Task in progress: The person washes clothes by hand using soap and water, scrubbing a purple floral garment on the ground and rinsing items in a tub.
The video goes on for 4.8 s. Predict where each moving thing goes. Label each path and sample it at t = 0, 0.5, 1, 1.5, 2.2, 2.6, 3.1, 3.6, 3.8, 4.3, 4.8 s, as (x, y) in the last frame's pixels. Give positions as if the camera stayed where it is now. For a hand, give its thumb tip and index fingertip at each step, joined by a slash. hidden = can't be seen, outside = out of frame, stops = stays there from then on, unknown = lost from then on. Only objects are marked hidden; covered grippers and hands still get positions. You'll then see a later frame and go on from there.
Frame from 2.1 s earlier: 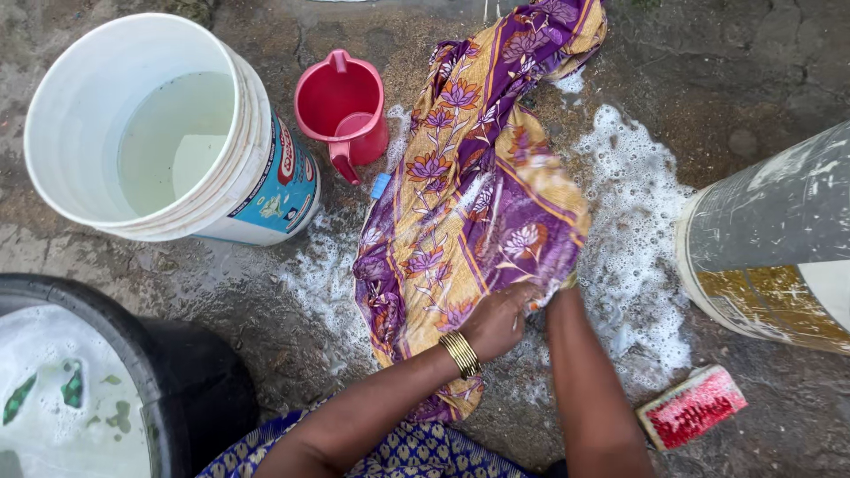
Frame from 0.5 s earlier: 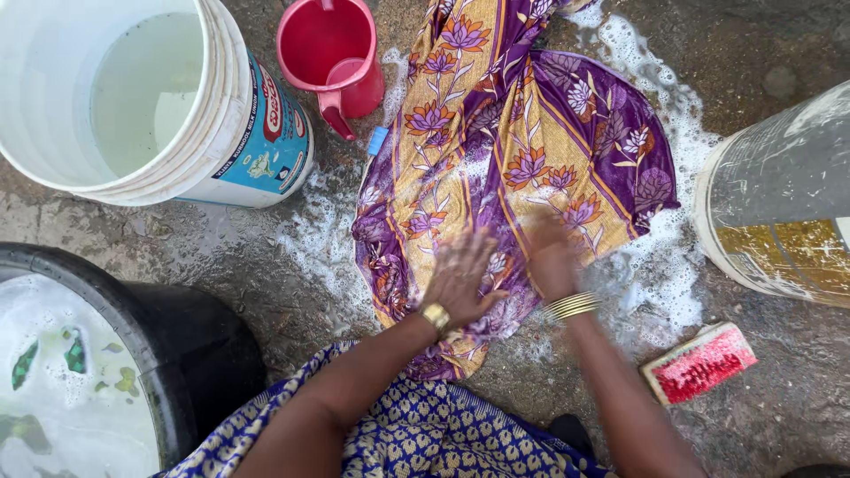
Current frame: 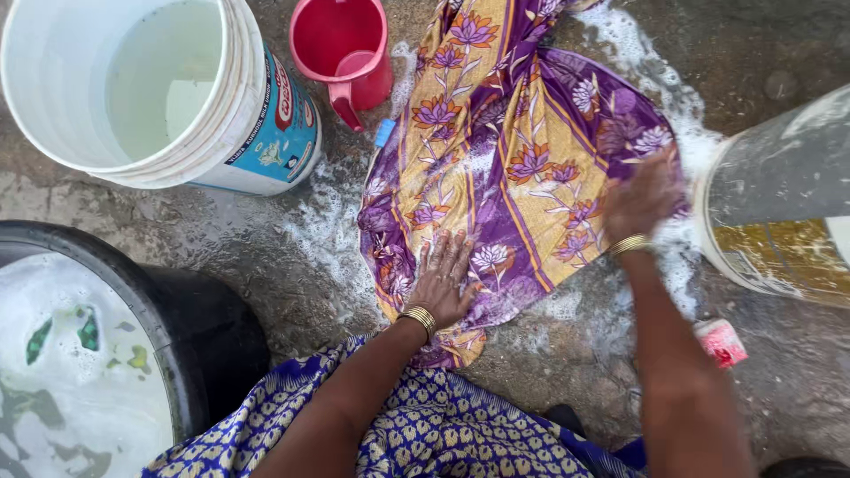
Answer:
purple and yellow floral garment: (498, 173) (494, 182) (492, 180) (495, 177) (497, 176) (499, 174) (498, 163) (487, 182) (472, 190) (469, 185) (463, 188)
left hand: (479, 282)/(470, 237) (473, 280)/(471, 240) (473, 285)/(472, 243) (476, 285)/(472, 244) (474, 286)/(472, 244) (479, 278)/(476, 239) (563, 285)/(584, 255) (492, 324)/(495, 321) (455, 365)/(454, 360) (486, 247)/(491, 209) (482, 244)/(483, 216)
right hand: (609, 190)/(642, 161) (602, 228)/(636, 197) (593, 201)/(614, 186) (580, 167)/(600, 151) (593, 190)/(635, 167) (554, 172)/(576, 141) (605, 228)/(612, 196) (485, 231)/(485, 191) (527, 200)/(539, 165) (516, 261)/(529, 214) (477, 216)/(478, 184)

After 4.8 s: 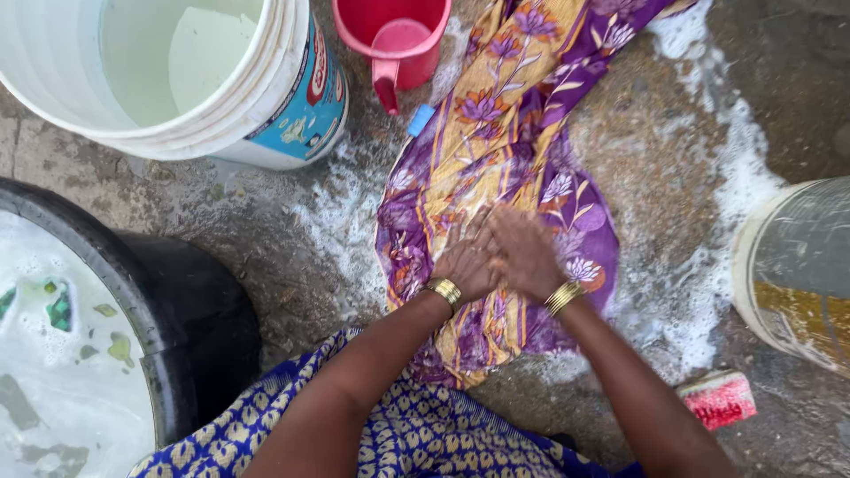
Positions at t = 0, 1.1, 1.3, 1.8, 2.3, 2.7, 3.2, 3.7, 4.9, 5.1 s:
purple and yellow floral garment: (494, 193) (499, 206) (494, 209) (504, 176) (511, 146) (524, 120) (517, 116) (519, 116) (564, 147) (560, 165)
left hand: (505, 258)/(510, 226) (501, 261)/(510, 218) (501, 258)/(508, 214) (506, 253)/(513, 212) (506, 248)/(510, 209) (511, 246)/(516, 205) (506, 247)/(514, 206) (506, 249)/(516, 208) (507, 253)/(513, 216) (507, 256)/(513, 216)
right hand: (504, 225)/(510, 190) (558, 353)/(558, 323) (584, 265)/(599, 224) (579, 190)/(615, 156) outside outside outside outside (849, 96)/(838, 109) (699, 244)/(708, 255)

